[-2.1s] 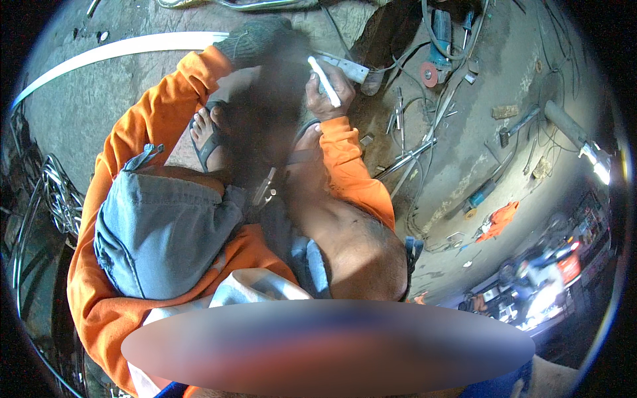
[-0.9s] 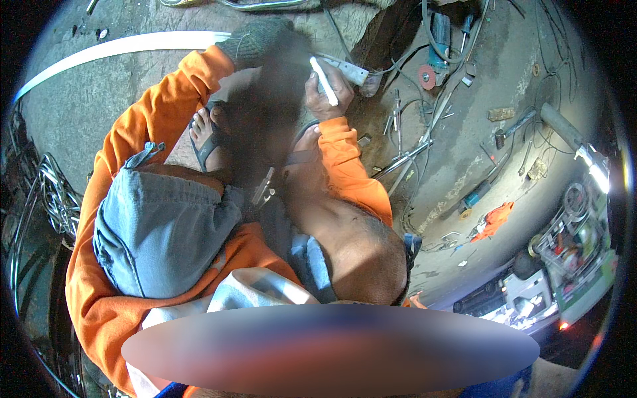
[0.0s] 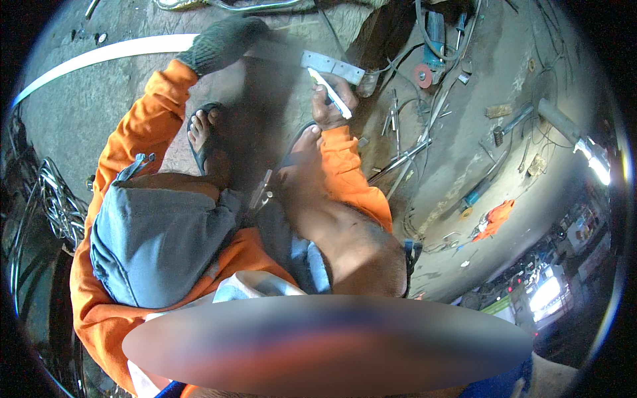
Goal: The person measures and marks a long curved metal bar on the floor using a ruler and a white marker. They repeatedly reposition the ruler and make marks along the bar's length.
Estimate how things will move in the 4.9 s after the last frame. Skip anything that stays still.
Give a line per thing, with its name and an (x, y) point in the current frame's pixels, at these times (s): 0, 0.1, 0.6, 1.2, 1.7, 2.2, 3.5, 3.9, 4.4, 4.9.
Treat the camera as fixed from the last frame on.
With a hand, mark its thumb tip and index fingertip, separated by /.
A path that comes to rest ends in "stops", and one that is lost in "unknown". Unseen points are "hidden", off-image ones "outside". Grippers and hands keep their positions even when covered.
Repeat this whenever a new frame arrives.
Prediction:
white marker pen: (330, 94) (336, 98) (367, 86) (358, 80) (387, 92) (291, 123) (350, 90) stops
long curved flat metal bar: (171, 43) (171, 43) (165, 45) (165, 45) (180, 37) (199, 38) stops
left hand: (252, 37)/(263, 28) (234, 36)/(245, 26) (223, 44)/(236, 38) (234, 42)/(243, 38) (244, 43)/(254, 36) (272, 42)/(287, 35) (264, 41)/(280, 29) stops
right hand: (319, 86)/(323, 76) (327, 92)/(334, 78) (352, 84)/(374, 64) (348, 81)/(351, 61) (381, 90)/(388, 71) (281, 121)/(285, 103) (336, 82)/(344, 72) stops

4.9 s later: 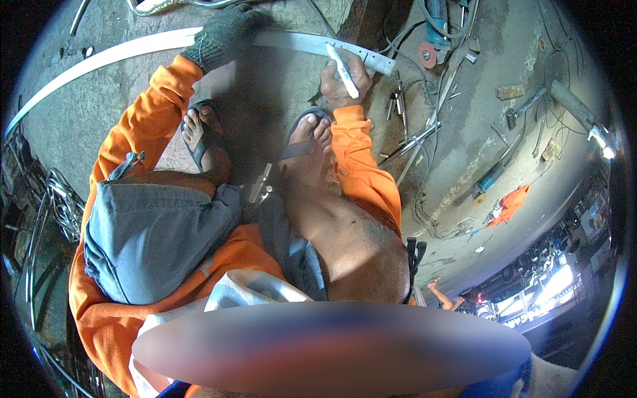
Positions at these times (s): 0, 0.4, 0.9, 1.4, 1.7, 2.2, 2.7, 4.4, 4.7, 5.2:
white marker pen: (342, 72) (341, 71) (342, 70) (364, 89) (364, 92) (345, 71) (343, 71) (351, 77) (341, 78) (329, 79)
left hand: (252, 28)/(265, 17) (254, 29)/(266, 17) (254, 30)/(266, 18) (253, 31)/(268, 18) (254, 32)/(272, 18) (255, 32)/(271, 18) (254, 31)/(265, 19) (260, 31)/(278, 22) stops
right hand: (330, 62)/(335, 52) (328, 64)/(334, 52) (330, 61)/(335, 51) (353, 77)/(355, 69) (355, 82)/(357, 73) (331, 63)/(337, 54) (332, 60)/(337, 51) (335, 68)/(340, 61) (328, 68)/(332, 58) (314, 71)/(319, 59)

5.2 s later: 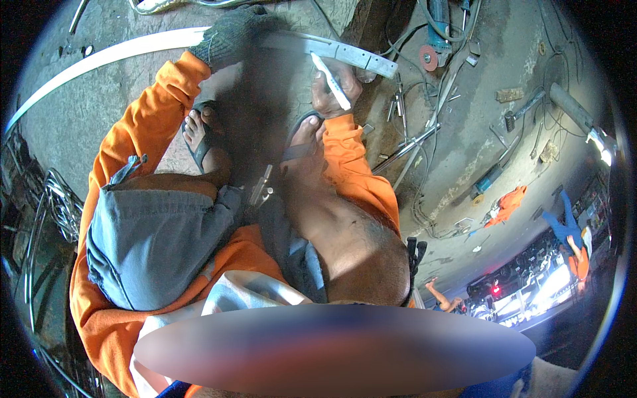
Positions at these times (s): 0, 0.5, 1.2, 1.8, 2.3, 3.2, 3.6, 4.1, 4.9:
white marker pen: (331, 82) (334, 70) (330, 68) (330, 68) (329, 68) (361, 86) (362, 94) (350, 91) (323, 68)
right hand: (317, 73)/(322, 61) (319, 63)/(324, 51) (315, 63)/(320, 49) (315, 62)/(320, 48) (316, 62)/(320, 49) (350, 74)/(350, 65) (354, 85)/(354, 75) (339, 81)/(342, 70) (310, 61)/(315, 49)

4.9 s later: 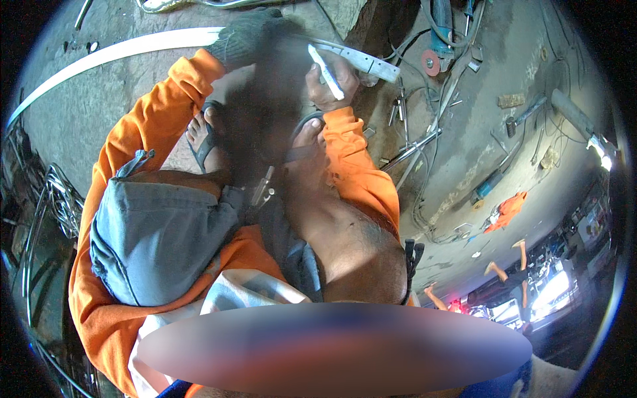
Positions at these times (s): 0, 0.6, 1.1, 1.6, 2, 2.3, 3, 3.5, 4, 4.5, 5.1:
white marker pen: (326, 72) (326, 71) (327, 75) (327, 74) (326, 72) (325, 71) (333, 76) (329, 64) (336, 87) (325, 91) (324, 66)
long curved flat metal bar: (186, 38) (186, 38) (188, 38) (188, 38) (187, 38) (187, 38) (186, 39) (181, 38) (181, 39) (172, 38) (173, 39)
left hand: (275, 35)/(295, 25) (277, 36)/(297, 26) (281, 37)/(298, 26) (279, 36)/(297, 26) (281, 36)/(299, 28) (279, 36)/(298, 26) (277, 33)/(291, 23) (249, 35)/(258, 23) (250, 33)/(260, 20) (236, 29)/(243, 20) (235, 25)/(244, 15)
right hand: (313, 64)/(319, 52) (311, 67)/(318, 52) (312, 69)/(319, 55) (312, 69)/(320, 54) (311, 68)/(319, 52) (310, 67)/(318, 51) (318, 69)/(321, 60) (316, 59)/(320, 47) (321, 80)/(324, 70) (313, 86)/(318, 74) (309, 61)/(314, 49)

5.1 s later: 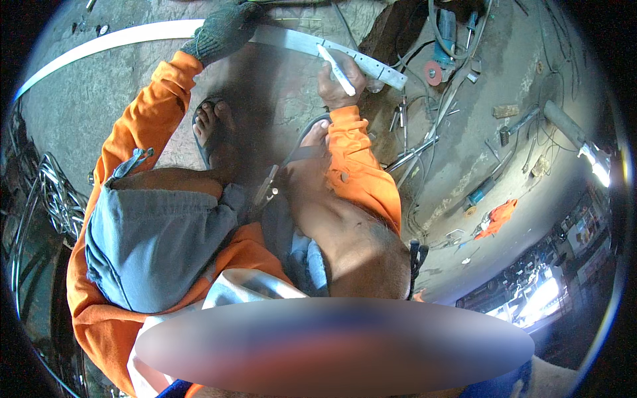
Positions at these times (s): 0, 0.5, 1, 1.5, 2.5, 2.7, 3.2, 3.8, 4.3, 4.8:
white marker pen: (336, 70) (335, 68) (335, 68) (334, 68) (363, 86) (361, 86) (358, 87) (319, 69) stops
left hand: (252, 22)/(261, 12) (252, 23)/(260, 13) (252, 23)/(260, 12) (252, 23)/(260, 12) (253, 26)/(266, 19) (251, 26)/(265, 18) (252, 25)/(269, 17) (256, 28)/(271, 19) stops
right hand: (322, 64)/(328, 52) (322, 62)/(327, 51) (322, 62)/(328, 51) (323, 62)/(327, 51) (356, 82)/(353, 71) (354, 82)/(352, 71) (350, 81)/(348, 70) (306, 65)/(311, 51) stops

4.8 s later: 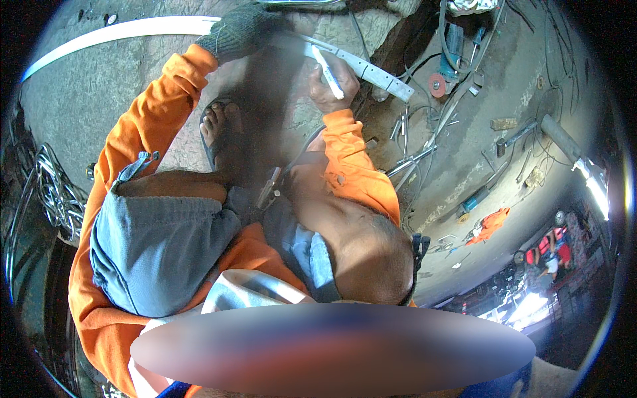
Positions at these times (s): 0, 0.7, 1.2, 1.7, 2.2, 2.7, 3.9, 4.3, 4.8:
white marker pen: (327, 73) (327, 72) (327, 71) (338, 104) (341, 101) (338, 102) (320, 68) stops
right hand: (315, 66)/(322, 54) (316, 66)/(322, 54) (316, 66)/(322, 53) (326, 96)/(331, 84) (331, 95)/(336, 83) (327, 96)/(333, 83) (307, 64)/(313, 49) stops

